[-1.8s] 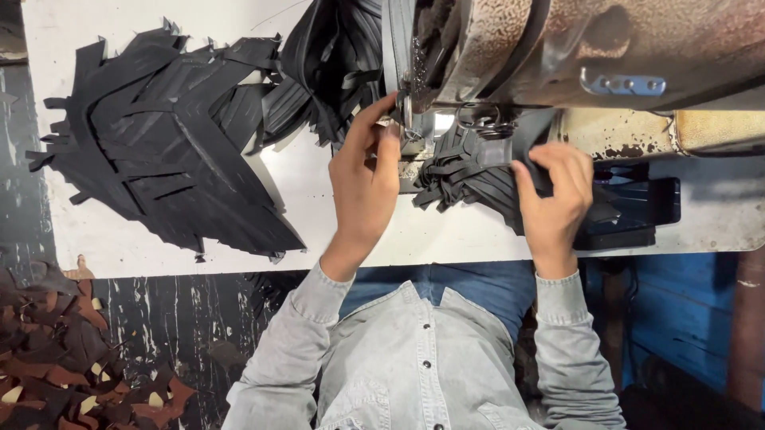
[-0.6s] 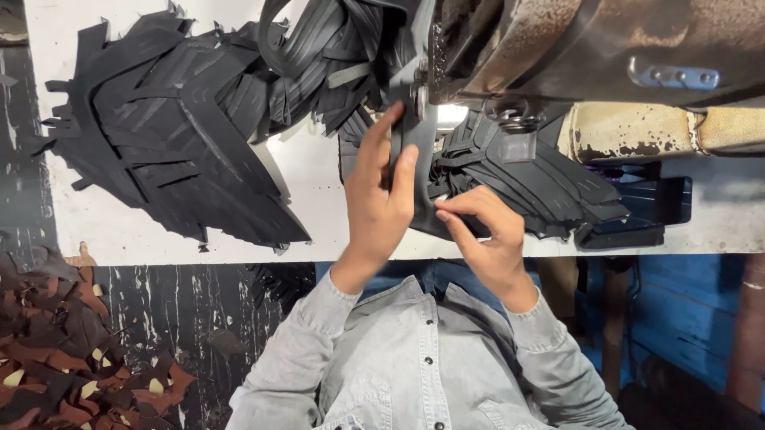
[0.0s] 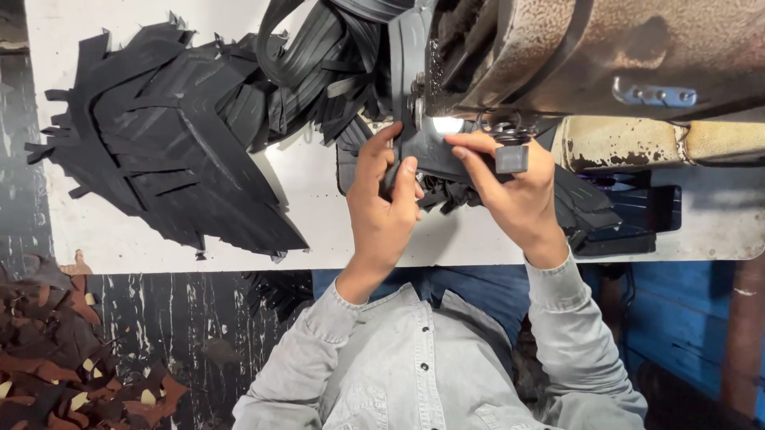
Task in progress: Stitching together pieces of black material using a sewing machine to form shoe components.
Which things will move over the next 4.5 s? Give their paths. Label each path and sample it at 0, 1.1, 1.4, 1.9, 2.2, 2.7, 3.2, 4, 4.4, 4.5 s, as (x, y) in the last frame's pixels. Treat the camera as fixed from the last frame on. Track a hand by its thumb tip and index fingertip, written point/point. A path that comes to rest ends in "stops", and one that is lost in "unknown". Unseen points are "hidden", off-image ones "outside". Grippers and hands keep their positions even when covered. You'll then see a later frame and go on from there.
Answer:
black V-shaped leather piece: (424, 149) (416, 98) (412, 48) (411, 6) (389, 78) (414, 140) (412, 169) (408, 110) (410, 69) (409, 59)
left hand: (412, 164)/(400, 128) (405, 170)/(398, 134) (410, 130)/(403, 102) (425, 62)/(429, 30) (384, 130)/(389, 112) (420, 185)/(408, 130) (408, 206)/(388, 155) (397, 185)/(385, 136) (398, 133)/(391, 83) (395, 121)/(393, 68)
right hand: (461, 152)/(455, 138) (440, 152)/(440, 141) (442, 150)/(440, 141) (463, 156)/(470, 118) (465, 161)/(463, 134) (437, 155)/(440, 134) (430, 154)/(433, 133) (430, 151)/(428, 138) (427, 155)/(430, 144) (433, 156)/(430, 144)

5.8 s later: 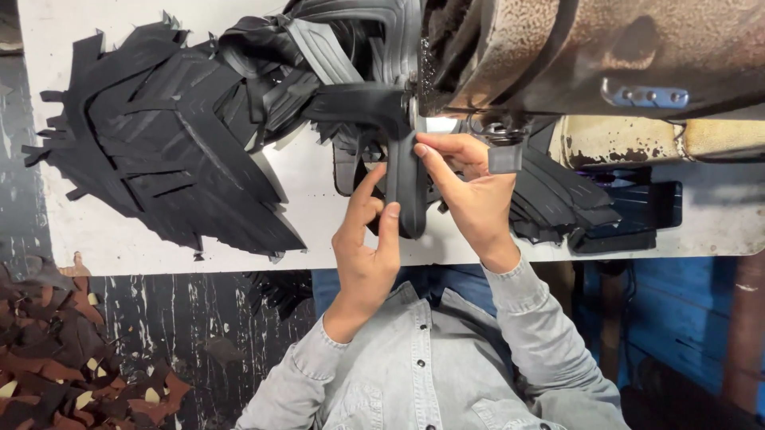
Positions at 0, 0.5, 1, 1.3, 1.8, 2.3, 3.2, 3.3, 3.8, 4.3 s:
black V-shaped leather piece: (398, 113) (403, 70) (373, 54) (372, 46) hidden hidden hidden hidden hidden hidden
black V-shaped leather piece: hidden hidden hidden hidden (428, 145) (419, 195) (419, 206) (419, 202) (421, 161) (426, 129)
left hand: (396, 207)/(386, 170) (393, 187)/(383, 145) (403, 129)/(396, 99) (402, 111)/(402, 87) (378, 132)/(403, 78) (405, 144)/(399, 102) (406, 174)/(399, 128) (406, 173)/(397, 129) (406, 180)/(398, 136) (397, 121)/(401, 102)
right hand: (425, 151)/(423, 138) (427, 152)/(425, 138) (464, 126)/(466, 124) (472, 97)/(478, 94) (443, 155)/(464, 136) (423, 209)/(437, 186) (435, 224)/(438, 207) (437, 222)/(439, 204) (449, 172)/(448, 150) (448, 145)/(450, 120)

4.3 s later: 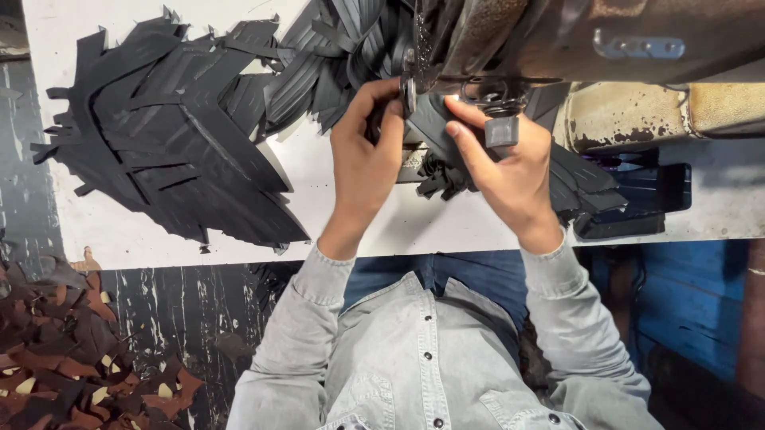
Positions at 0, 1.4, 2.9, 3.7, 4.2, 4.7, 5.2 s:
black V-shaped leather piece: (428, 113) (392, 49) hidden hidden hidden hidden hidden
black V-shaped leather piece: hidden (491, 158) (409, 158) (407, 126) (403, 102) (401, 44) (380, 60)
left hand: (398, 107)/(402, 87) (396, 134)/(393, 113) (401, 183)/(387, 138) (401, 143)/(378, 97) (394, 171)/(388, 133) (398, 107)/(392, 79) (395, 63)/(389, 58)
right hand: (450, 130)/(452, 103) (497, 160)/(514, 149) (445, 174)/(444, 163) (423, 160)/(428, 128) (431, 137)/(433, 125) (434, 136)/(432, 124) (455, 143)/(464, 102)

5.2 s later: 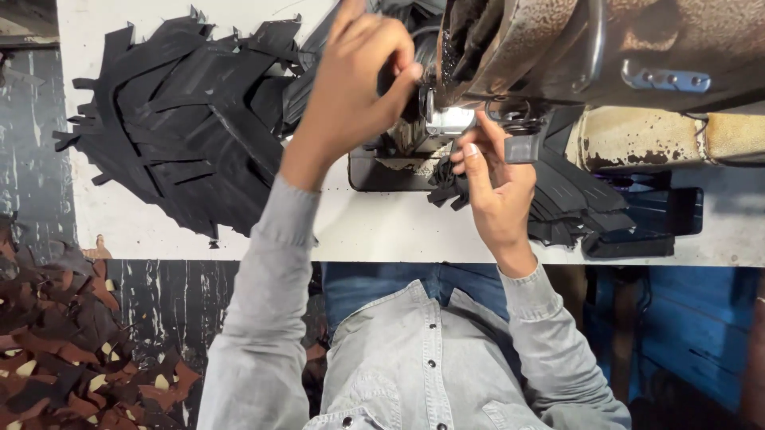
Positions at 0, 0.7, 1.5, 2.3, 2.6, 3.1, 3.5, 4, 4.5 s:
black V-shaped leather piece: (400, 66) (407, 137) (414, 122) (419, 65) (396, 83) (412, 112) (414, 87) (418, 63) (396, 45)
left hand: (415, 70)/(409, 64) (387, 163)/(383, 126) (411, 200)/(395, 154) (409, 101)/(404, 54) (408, 111)/(412, 97) (407, 131)/(409, 105) (412, 193)/(394, 146) (408, 133)/(400, 92) (418, 104)/(409, 80)
right hand: (469, 150)/(480, 110) (454, 152)/(446, 133) (438, 142)/(436, 126) (442, 147)/(440, 126) (476, 126)/(495, 108) (434, 142)/(433, 127) (439, 141)/(436, 127) (439, 141)/(437, 128) (478, 127)/(480, 112)

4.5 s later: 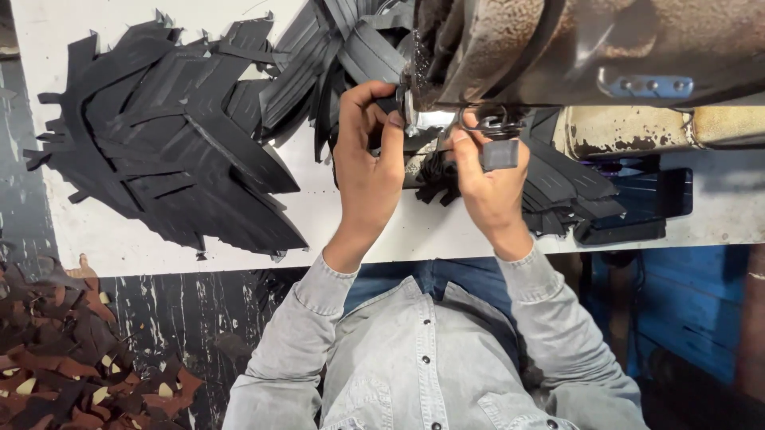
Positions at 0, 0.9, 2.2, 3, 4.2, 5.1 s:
black V-shaped leather piece: hidden (410, 198) (411, 208) (413, 174) (403, 150) (383, 69)
left hand: (399, 115)/(389, 92) (395, 114)/(398, 81) (397, 151)/(386, 106) (399, 190)/(391, 146) (389, 207)/(385, 166) (384, 138)/(381, 106)
right hand: (462, 134)/(463, 118) (417, 197)/(446, 147) (428, 230)/(430, 222) (440, 181)/(439, 163) (413, 194)/(429, 141) (481, 162)/(496, 150)

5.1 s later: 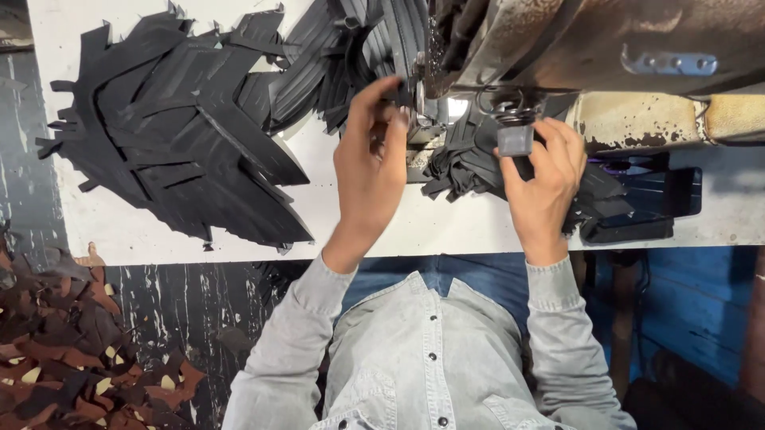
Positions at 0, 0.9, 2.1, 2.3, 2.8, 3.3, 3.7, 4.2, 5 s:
black V-shaped leather piece: (496, 161) (421, 211) (427, 137) (429, 130) (412, 130) (410, 77) (397, 38) (390, 70) (377, 130)
left hand: (405, 122)/(402, 89) (414, 150)/(413, 120) (411, 149)/(402, 141) (405, 121)/(399, 84) (405, 172)/(392, 128) (403, 139)/(394, 103) (404, 91)/(391, 62) (397, 63)/(392, 56) (367, 160)/(355, 108)
right hand: (499, 152)/(515, 139) (430, 238)/(434, 225) (463, 142)/(459, 127) (461, 135)/(457, 115) (436, 150)/(440, 122) (440, 138)/(441, 123) (442, 152)/(437, 143) (438, 216)/(443, 223) (490, 138)/(470, 144)

